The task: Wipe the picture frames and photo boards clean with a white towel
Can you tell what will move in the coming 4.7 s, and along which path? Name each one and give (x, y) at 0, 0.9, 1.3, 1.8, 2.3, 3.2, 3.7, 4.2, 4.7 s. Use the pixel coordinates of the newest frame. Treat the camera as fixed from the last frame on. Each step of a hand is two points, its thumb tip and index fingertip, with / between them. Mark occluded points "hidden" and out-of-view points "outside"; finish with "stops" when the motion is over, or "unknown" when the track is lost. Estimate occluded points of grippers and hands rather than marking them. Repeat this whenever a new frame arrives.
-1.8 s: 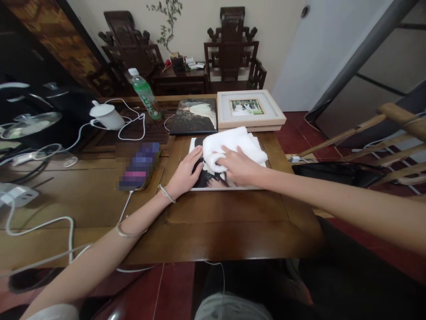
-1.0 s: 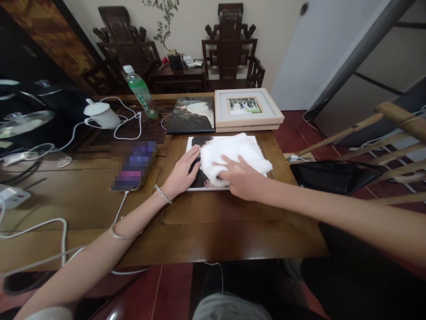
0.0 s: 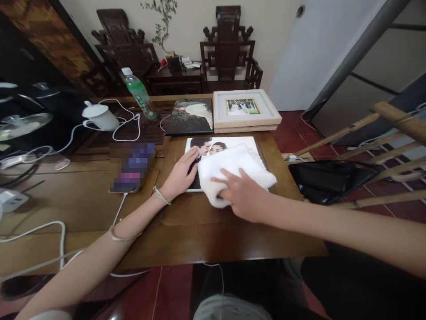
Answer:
white towel: (234, 173) (229, 178) (235, 146) (213, 138) (260, 158) (253, 142) (261, 177) (246, 134) (267, 185)
right hand: (235, 198)/(216, 197) (234, 202)/(217, 207) (228, 164)/(215, 159) (209, 150)/(204, 152) (264, 181)/(250, 181) (256, 157)/(243, 158) (266, 201)/(250, 203) (245, 138)/(236, 142) (271, 210)/(246, 208)

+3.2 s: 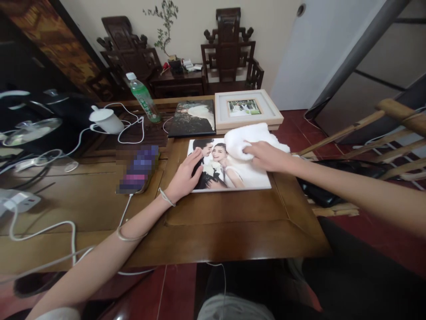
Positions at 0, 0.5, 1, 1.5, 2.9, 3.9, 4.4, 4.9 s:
white towel: (254, 142) (264, 177) (248, 134) (269, 184) (247, 182) (241, 184) (235, 151) (219, 172)
left hand: (204, 166)/(206, 153) (204, 166)/(207, 153) (204, 166)/(207, 153) (204, 165)/(207, 153) (203, 165)/(207, 152) (203, 165)/(207, 152) (203, 164)/(208, 152) (192, 156)/(200, 145)
right hand: (258, 157)/(245, 158) (269, 201)/(253, 203) (247, 139)/(238, 143) (273, 209)/(249, 207) (246, 206)/(227, 207) (235, 216)/(219, 210) (228, 169)/(216, 169) (225, 195)/(212, 204)

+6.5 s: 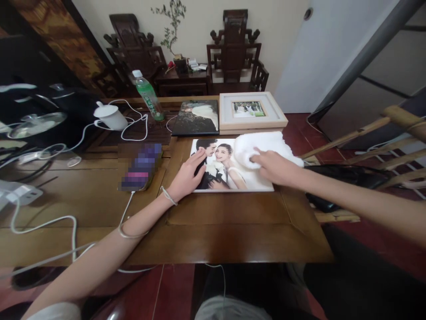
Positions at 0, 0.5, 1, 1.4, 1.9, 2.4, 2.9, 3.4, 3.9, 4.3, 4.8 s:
white towel: (264, 150) (268, 172) (252, 138) (271, 183) (250, 149) (253, 143) (265, 186) (238, 137) (250, 172) (247, 172) (229, 136)
right hand: (265, 166)/(251, 166) (271, 193)/(253, 194) (255, 147)/(245, 150) (278, 207)/(257, 207) (254, 162)/(245, 168) (254, 158)/(241, 159) (269, 211)/(245, 211) (230, 144)/(229, 149) (247, 195)/(229, 192) (243, 193)/(227, 192) (218, 146)/(216, 148)

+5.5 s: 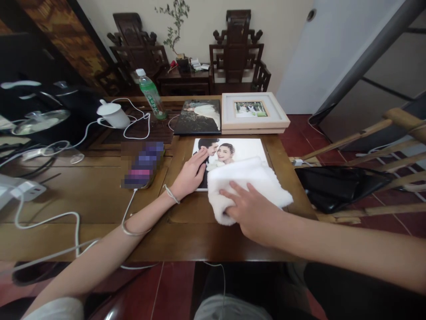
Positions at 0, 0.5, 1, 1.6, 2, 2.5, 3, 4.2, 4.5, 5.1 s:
white towel: (246, 187) (233, 138) (243, 175) (237, 147) (223, 163) (253, 164) (217, 135) (269, 184) (257, 147) (259, 171)
left hand: (206, 164)/(213, 152) (206, 164)/(213, 152) (206, 164)/(213, 151) (207, 164)/(213, 152) (198, 154)/(204, 142) (210, 164)/(213, 152) stops
right hand: (240, 216)/(223, 212) (225, 154)/(219, 153) (237, 203)/(220, 196) (229, 164)/(219, 163) (220, 187)/(206, 187) (250, 181)/(238, 185) (205, 146)/(200, 146) (271, 215)/(252, 215) (261, 162)/(246, 163) (258, 196)/(237, 193)

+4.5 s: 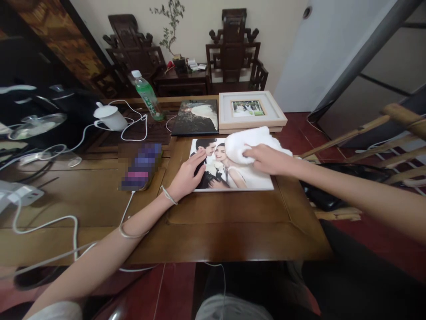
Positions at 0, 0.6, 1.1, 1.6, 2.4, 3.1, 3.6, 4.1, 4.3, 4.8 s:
white towel: (255, 146) (257, 170) (244, 154) (239, 159) (248, 141) (246, 175) (223, 139) (237, 136) (260, 139) (274, 187)
right hand: (259, 161)/(244, 162) (257, 195)/(236, 193) (241, 171)/(227, 171) (236, 183)/(221, 179) (239, 157)/(229, 155) (248, 199)/(233, 200) (213, 151)/(207, 152) (230, 148)/(227, 151) (261, 146)/(251, 149) (280, 213)/(259, 213)

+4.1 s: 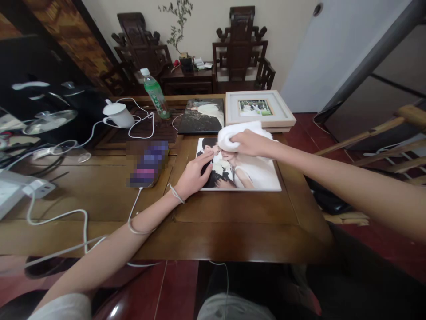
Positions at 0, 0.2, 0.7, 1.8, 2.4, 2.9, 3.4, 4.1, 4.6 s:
white towel: (244, 136) (267, 140) (282, 188) (276, 188) (249, 140) (256, 188) (239, 149) (255, 147) (216, 138)
left hand: (214, 165)/(219, 155) (214, 164)/(219, 155) (214, 165)/(219, 155) (216, 166)/(220, 157) (215, 166)/(219, 157) (215, 165)/(220, 157) (210, 160)/(215, 147) (215, 165)/(221, 159) (215, 166)/(221, 165)
right hand: (237, 147)/(233, 150) (268, 146)/(258, 149) (287, 215)/(265, 214) (278, 215)/(257, 215) (242, 156)/(234, 156) (254, 215)/(233, 212) (233, 168)/(218, 165) (254, 165)/(243, 167) (210, 151)/(205, 155)

